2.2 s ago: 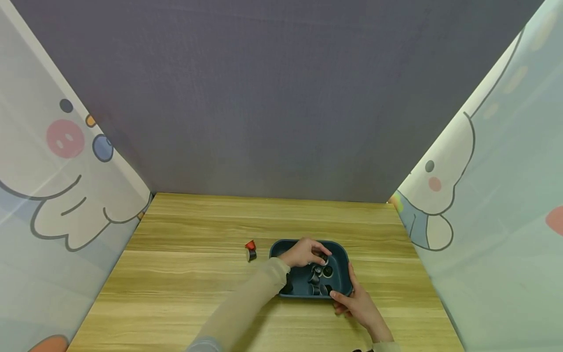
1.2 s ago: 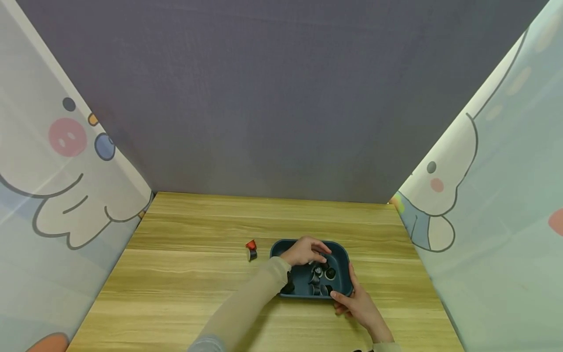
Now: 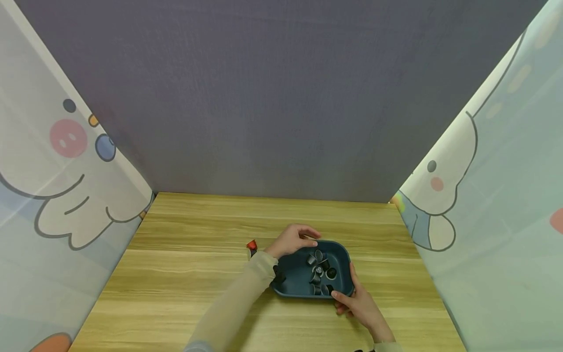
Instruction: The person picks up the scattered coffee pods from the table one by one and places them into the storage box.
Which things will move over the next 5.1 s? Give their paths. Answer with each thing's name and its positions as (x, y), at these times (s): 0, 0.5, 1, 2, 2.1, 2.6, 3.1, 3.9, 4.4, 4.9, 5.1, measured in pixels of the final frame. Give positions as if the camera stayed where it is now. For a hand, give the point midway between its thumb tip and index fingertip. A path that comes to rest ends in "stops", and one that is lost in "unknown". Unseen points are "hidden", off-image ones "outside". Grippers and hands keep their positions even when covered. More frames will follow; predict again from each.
left hand: (320, 244) (307, 236) (283, 232) (255, 257) (254, 257) (255, 266) (254, 268) (254, 263) (253, 258) (257, 253) (261, 251)

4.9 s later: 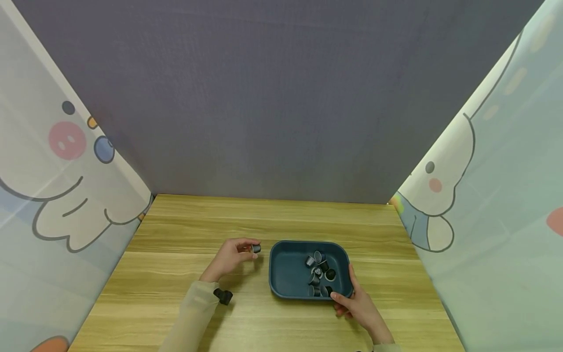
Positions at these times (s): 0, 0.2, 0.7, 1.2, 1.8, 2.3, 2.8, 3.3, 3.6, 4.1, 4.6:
dark gray coffee pod: (256, 248) (260, 246) (277, 242) (298, 241) (316, 246) (328, 250) (337, 262) (339, 271) (339, 272) (337, 279) (335, 279)
left hand: (256, 254) (260, 252) (279, 248) (300, 248) (319, 253) (332, 258) (340, 271) (343, 280) (344, 281) (342, 288) (340, 289)

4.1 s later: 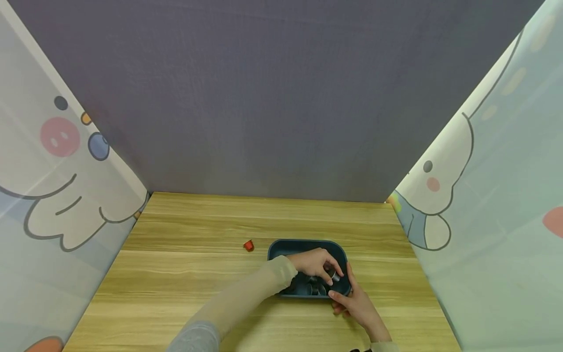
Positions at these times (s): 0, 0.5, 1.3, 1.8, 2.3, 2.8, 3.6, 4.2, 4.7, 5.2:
left hand: (340, 287) (338, 287) (340, 280) (341, 274) (338, 266) (329, 258) (295, 249) (263, 242) (249, 241) (250, 245)

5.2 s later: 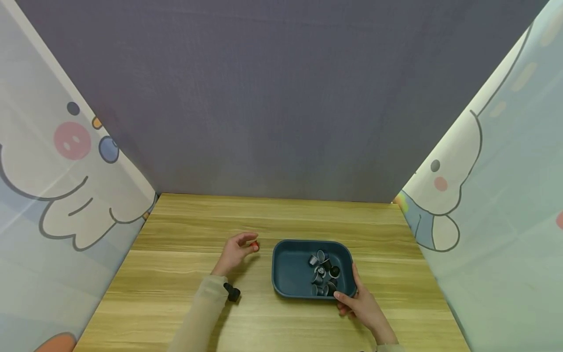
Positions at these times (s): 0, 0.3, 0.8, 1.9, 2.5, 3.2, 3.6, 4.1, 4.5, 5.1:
red coffee pod: (255, 245) (255, 245) (255, 245) (256, 247) (257, 245) (267, 236) (279, 235) (298, 237) (310, 238) (317, 241)
left hand: (255, 245) (255, 246) (256, 248) (256, 252) (258, 250) (268, 240) (280, 240) (302, 242) (313, 243) (322, 247)

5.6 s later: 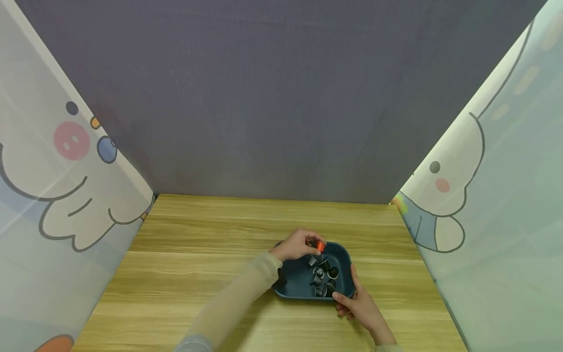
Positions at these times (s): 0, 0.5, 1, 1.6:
red coffee pod: (320, 246) (321, 253) (320, 256) (316, 260)

